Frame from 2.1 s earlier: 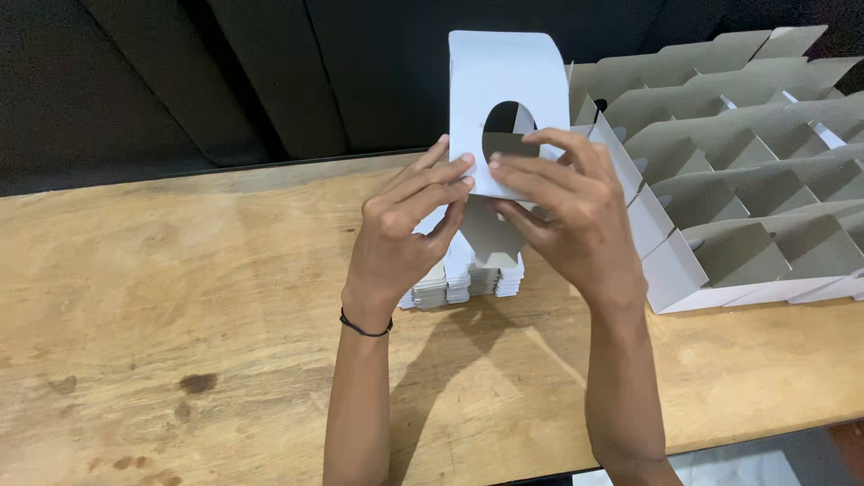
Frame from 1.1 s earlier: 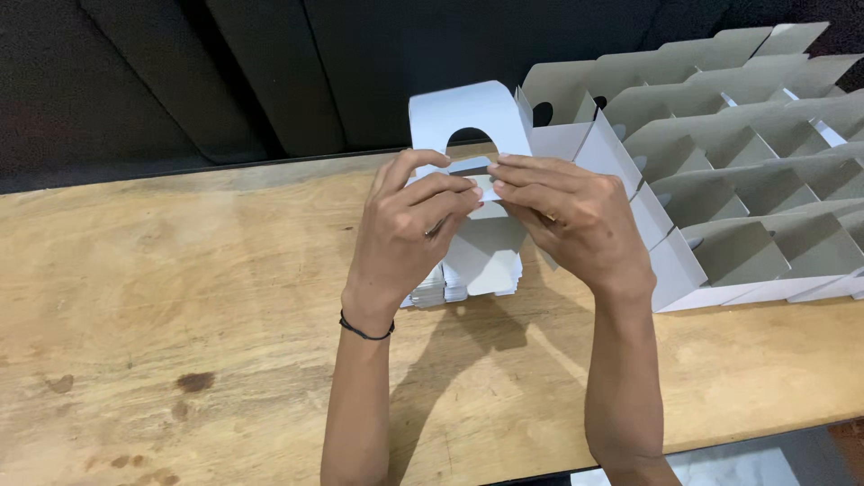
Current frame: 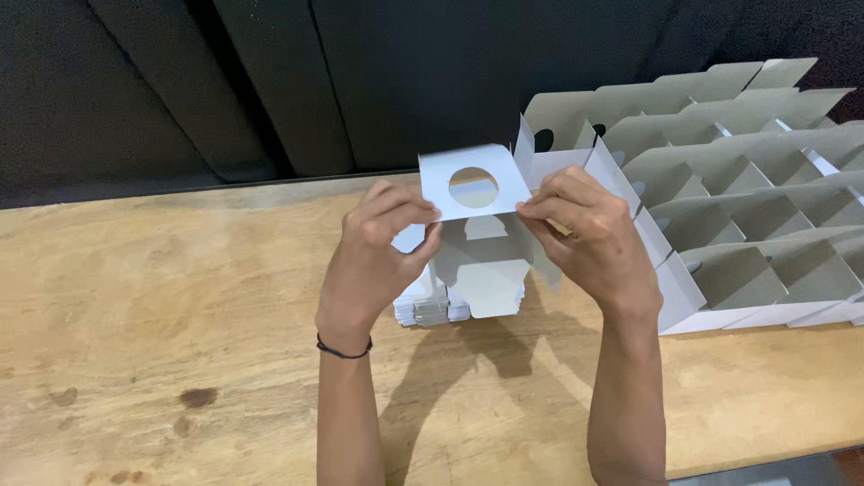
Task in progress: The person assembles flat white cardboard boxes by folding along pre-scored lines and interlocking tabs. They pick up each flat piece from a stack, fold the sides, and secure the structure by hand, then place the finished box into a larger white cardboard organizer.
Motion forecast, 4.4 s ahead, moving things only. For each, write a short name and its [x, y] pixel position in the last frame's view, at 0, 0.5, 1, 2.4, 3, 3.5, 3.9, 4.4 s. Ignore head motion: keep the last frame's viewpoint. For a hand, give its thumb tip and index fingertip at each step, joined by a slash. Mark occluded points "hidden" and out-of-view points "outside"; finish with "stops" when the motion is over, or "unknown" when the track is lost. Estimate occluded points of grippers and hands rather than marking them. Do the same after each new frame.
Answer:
white cardboard box with round hole: [479, 216] [468, 208] [493, 143] [462, 147] [465, 154] [470, 160] stops
left hand: [441, 228]/[443, 227] [377, 198]/[407, 187] [481, 242]/[498, 200] [438, 211]/[449, 221] [458, 216]/[466, 218] [468, 218]/[478, 225] [479, 220]/[487, 227] [466, 217]/[471, 210]
right hand: [520, 217]/[520, 223] [507, 201]/[511, 195] [498, 192]/[557, 140] [522, 189]/[518, 199] [512, 201]/[512, 201] [500, 208]/[499, 215] stops

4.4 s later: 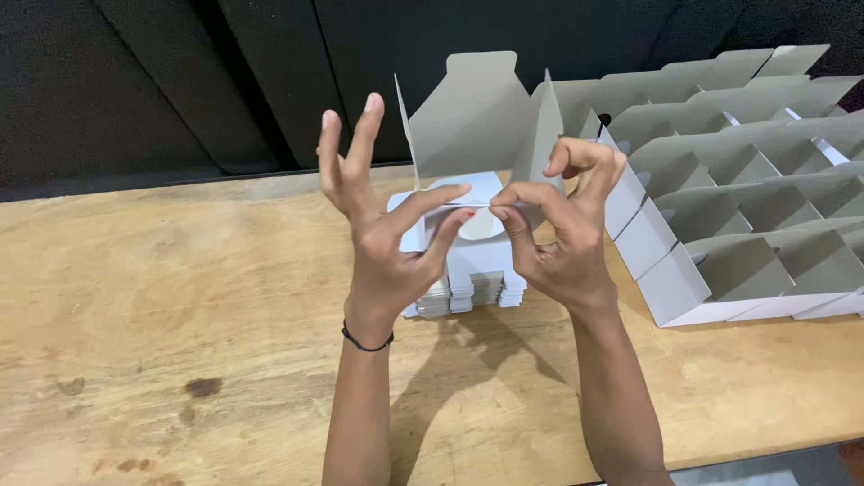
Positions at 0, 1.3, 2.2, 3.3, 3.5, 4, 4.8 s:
white cardboard box with round hole: [479, 149] [508, 126] [486, 158] [492, 233] [482, 236] [477, 234] [475, 220]
left hand: [468, 206]/[473, 199] [451, 205]/[412, 156] [454, 191]/[377, 129] [479, 248]/[459, 172] [448, 210]/[417, 253] [451, 212]/[466, 196] [464, 206]/[478, 191]
right hand: [502, 200]/[499, 204] [533, 193]/[600, 102] [520, 192]/[526, 134] [536, 203]/[526, 179] [541, 227]/[498, 190] [500, 211]/[504, 186] [504, 179]/[498, 160]

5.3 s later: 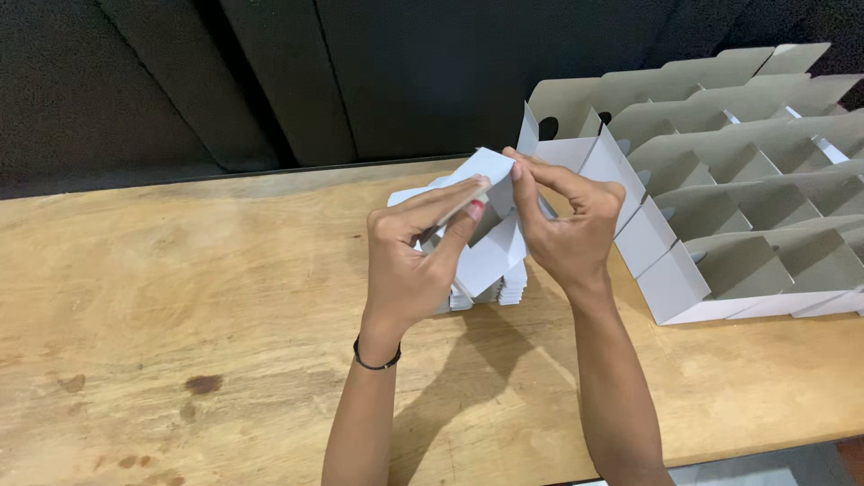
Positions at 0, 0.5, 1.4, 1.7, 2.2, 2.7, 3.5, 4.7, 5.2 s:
white cardboard box with round hole: [483, 223] [473, 218] [453, 208] [446, 205] [456, 204] [474, 215] [475, 161] [462, 151] [473, 150]
left hand: [476, 212]/[487, 192] [451, 202]/[461, 187] [428, 193]/[438, 176] [419, 191]/[428, 175] [431, 190]/[438, 169] [442, 201]/[453, 160] [442, 170]/[422, 130] [443, 152]/[424, 127] [444, 153]/[432, 132]
right hand: [515, 170]/[505, 159] [508, 184]/[499, 166] [501, 197]/[484, 174] [502, 204]/[482, 173] [492, 224]/[494, 150] [488, 264]/[486, 163] [456, 227]/[524, 120] [498, 157]/[483, 136] [506, 161]/[491, 136]

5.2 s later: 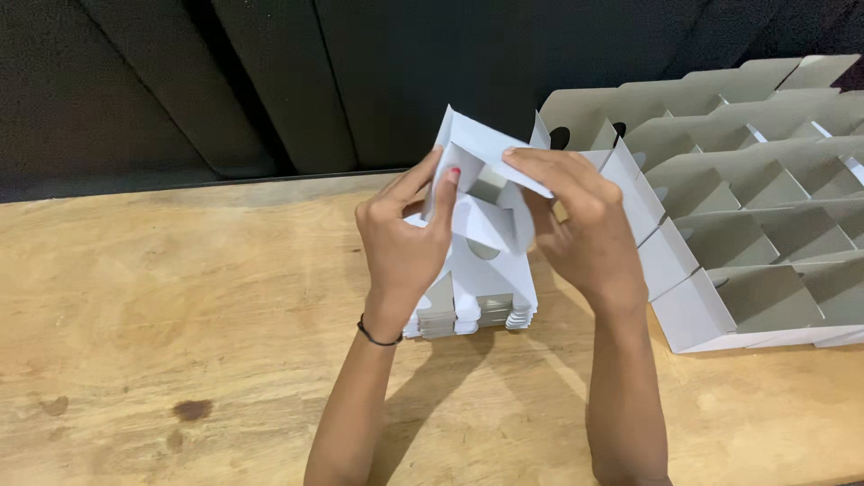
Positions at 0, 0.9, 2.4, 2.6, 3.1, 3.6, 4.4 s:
white cardboard box with round hole: [486, 178] [493, 174] [507, 153] [507, 148] [496, 132] [481, 124] [491, 121]
left hand: [454, 181]/[441, 156] [438, 176]/[436, 169] [459, 184]/[447, 152] [457, 184]/[447, 162] [439, 182]/[428, 149] [421, 177]/[413, 150] [434, 183]/[429, 159]
right hand: [522, 190]/[507, 165] [518, 193]/[497, 177] [556, 136]/[557, 138] [560, 137]/[558, 136] [559, 139]/[561, 96] [519, 157]/[553, 84] [529, 155]/[575, 82]

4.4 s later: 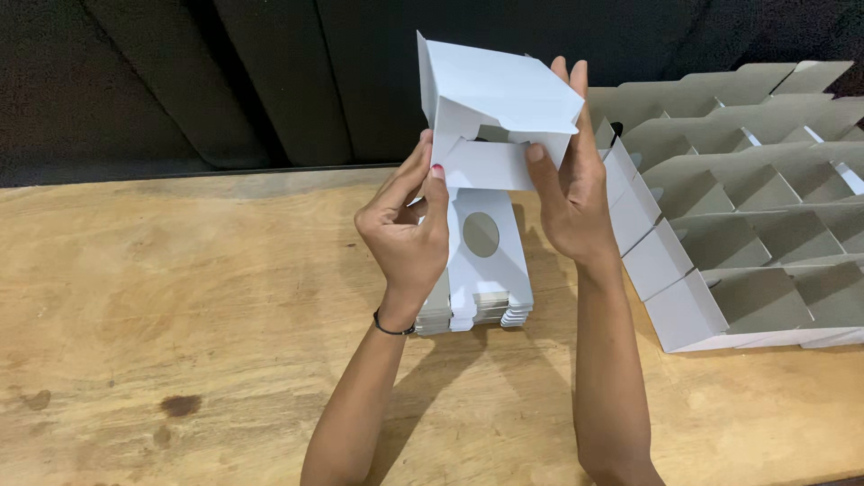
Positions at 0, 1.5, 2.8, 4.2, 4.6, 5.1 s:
white cardboard box with round hole: [497, 115] [481, 157] [459, 163] [475, 168] [485, 176] [494, 175]
left hand: [436, 177]/[432, 152] [442, 179]/[416, 144] [450, 178]/[403, 155] [452, 183]/[424, 165] [458, 179]/[429, 165] [463, 182]/[436, 160]
right hand: [534, 150]/[583, 77] [491, 186]/[535, 116] [478, 202]/[495, 180] [496, 211]/[499, 131] [493, 213]/[512, 136] [498, 200]/[521, 137]

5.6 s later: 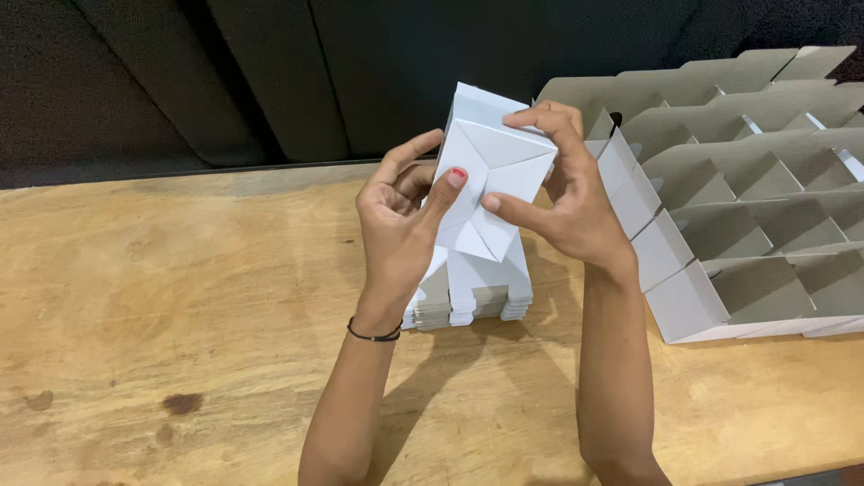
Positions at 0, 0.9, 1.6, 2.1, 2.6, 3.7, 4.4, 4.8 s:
white cardboard box with round hole: [491, 170] [479, 169] [429, 146] [408, 139] [393, 135] [371, 105] [450, 119] [453, 125]
left hand: [466, 178]/[443, 142] [488, 196]/[437, 143] [473, 181]/[391, 149] [456, 171]/[365, 145] [406, 165]/[327, 145] [430, 177]/[329, 157] [471, 207]/[439, 175] [467, 209]/[437, 178]
right hand: [487, 204]/[512, 127] [523, 159]/[543, 85] [491, 158]/[480, 111] [476, 170]/[463, 116] [469, 179]/[451, 130] [472, 190]/[463, 152] [504, 186]/[513, 180] [520, 186]/[521, 185]

